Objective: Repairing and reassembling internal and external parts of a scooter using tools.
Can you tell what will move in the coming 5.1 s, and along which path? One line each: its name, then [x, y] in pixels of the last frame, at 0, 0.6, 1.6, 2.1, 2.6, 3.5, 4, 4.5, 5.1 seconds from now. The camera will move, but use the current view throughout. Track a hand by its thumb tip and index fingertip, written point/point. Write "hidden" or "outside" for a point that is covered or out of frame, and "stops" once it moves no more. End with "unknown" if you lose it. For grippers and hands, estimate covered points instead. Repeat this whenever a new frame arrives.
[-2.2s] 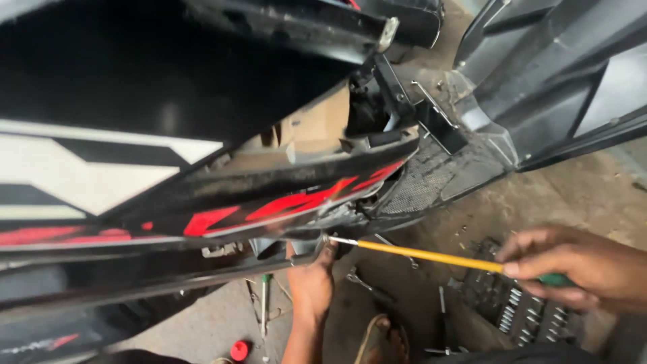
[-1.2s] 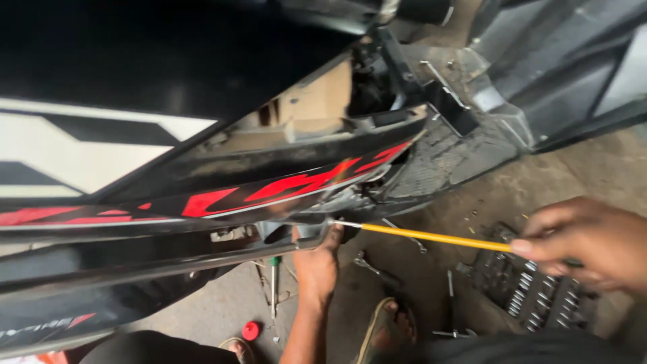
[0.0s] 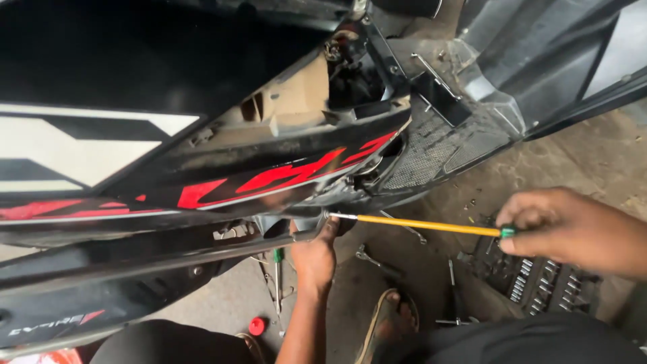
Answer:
long yellow screwdriver with green handle: [440, 226] [444, 223] [453, 220] [458, 226] [450, 208] [450, 202] [462, 225] [443, 229] [455, 237]
left hand: [332, 218]/[315, 206] [337, 216]/[317, 204] [339, 210]/[317, 198] [335, 233]/[323, 217] [335, 245]/[325, 235] [270, 303]/[273, 334] [321, 235]/[306, 228] [323, 224]/[297, 221] [326, 217]/[299, 217]
right hand: [508, 244]/[510, 240] [520, 258]/[517, 237] [513, 220]/[511, 214] [520, 235]/[527, 208] [517, 222]/[529, 187] [514, 214]/[527, 182] [550, 247]/[524, 223] [517, 266]/[510, 236] [513, 265]/[510, 244]

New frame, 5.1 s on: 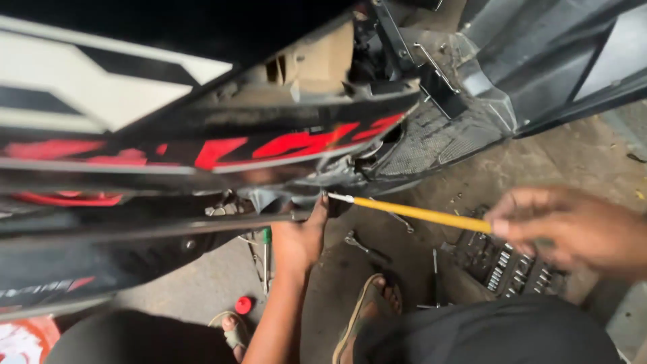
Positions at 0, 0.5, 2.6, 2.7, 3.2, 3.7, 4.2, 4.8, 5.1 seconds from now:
red plastic side panel: hidden hidden hidden hidden [424, 239] [428, 250] [450, 235] [445, 161] [436, 153]
left hand: [321, 200]/[294, 201] [326, 212]/[309, 213] [417, 309]/[387, 270] [428, 316]/[402, 268] [374, 307]/[393, 285] [396, 329]/[401, 284] [407, 359]/[429, 298] [390, 260]/[405, 207] [373, 252]/[390, 203]
right hand: [498, 243]/[495, 224] [527, 255]/[515, 235] unknown

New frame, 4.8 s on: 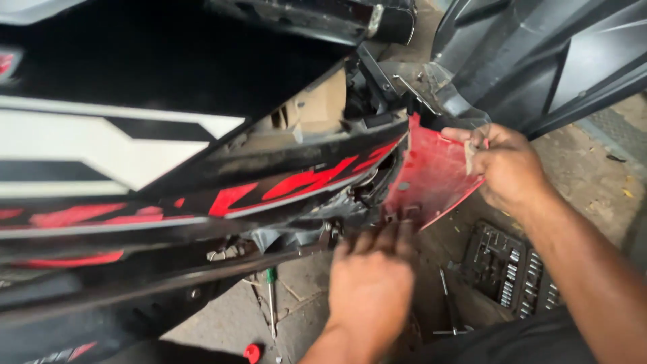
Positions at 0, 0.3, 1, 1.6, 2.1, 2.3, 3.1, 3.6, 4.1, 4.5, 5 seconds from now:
red plastic side panel: [433, 177] [424, 171] [414, 168] [388, 178] [389, 181] [391, 181] [392, 154] [361, 178] [353, 177] [363, 180] [365, 180]
left hand: [397, 269]/[403, 220] [380, 265]/[390, 219] [354, 228]/[357, 204] [329, 263]/[318, 265] [339, 262]/[330, 241] [333, 248]/[329, 230] [311, 235]/[318, 228] [313, 223]/[313, 216] [312, 210]/[322, 212] [307, 214]/[314, 214] [313, 214]/[313, 216]
right hand: [469, 168]/[471, 147] [462, 151]/[455, 132] [449, 141]/[438, 131] [428, 121]/[413, 122] [433, 139]/[420, 133] [437, 141]/[423, 133] [388, 168]/[391, 111] [380, 172]/[398, 108] [371, 174]/[410, 114] [381, 175]/[407, 114] [380, 177]/[404, 114]

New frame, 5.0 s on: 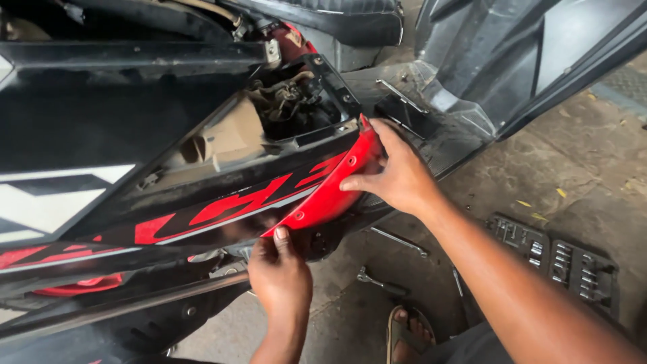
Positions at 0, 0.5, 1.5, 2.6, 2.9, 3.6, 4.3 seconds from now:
red plastic side panel: [332, 189] [332, 187] [333, 199] [335, 184] [350, 184] [452, 167] [368, 185]
left hand: [282, 228]/[288, 229] [276, 226]/[286, 231] [298, 234]/[288, 233] [299, 221]/[299, 214] [304, 222]/[311, 229] [425, 158]/[418, 150] [386, 177]/[380, 156]
right hand: [343, 186]/[364, 118] [341, 187]/[370, 123] [343, 191]/[374, 124] [385, 141]/[376, 135] [398, 164]/[394, 160] [377, 218]/[373, 214] [367, 223]/[378, 219]

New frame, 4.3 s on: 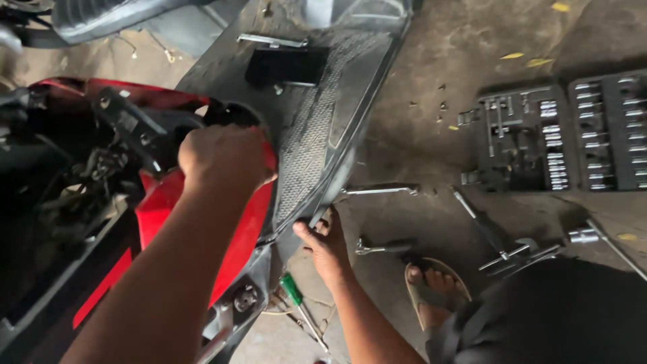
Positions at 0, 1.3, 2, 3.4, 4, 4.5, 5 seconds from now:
red plastic side panel: [227, 222] [104, 306] [86, 346] [182, 239] stops
small metal bolt: [278, 89] [278, 89] hidden [282, 89] [375, 71] hidden hidden
left hand: [269, 178]/[254, 151] outside outside unknown
right hand: [296, 228]/[324, 200] [146, 340]/[122, 234] [108, 333]/[73, 220] [265, 94]/[262, 81] [349, 74]/[345, 68] [394, 296]/[377, 290] [415, 229]/[414, 212]

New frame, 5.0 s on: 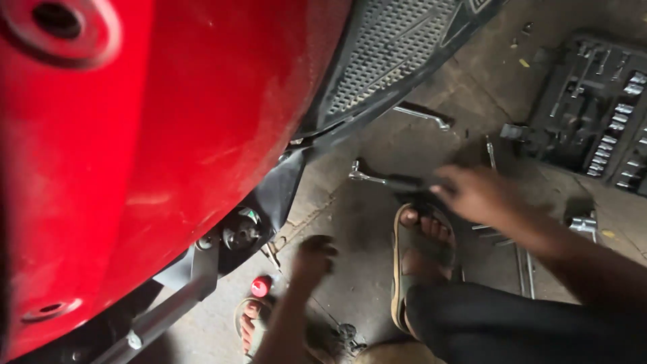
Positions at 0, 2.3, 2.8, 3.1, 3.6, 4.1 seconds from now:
T-handle socket wrench with dark grip: [492, 162] [492, 162] [523, 214] [507, 248] outside outside
right hand: [434, 190]/[437, 171] [466, 335]/[466, 325] [502, 232]/[522, 218] [488, 254]/[496, 245] outside outside

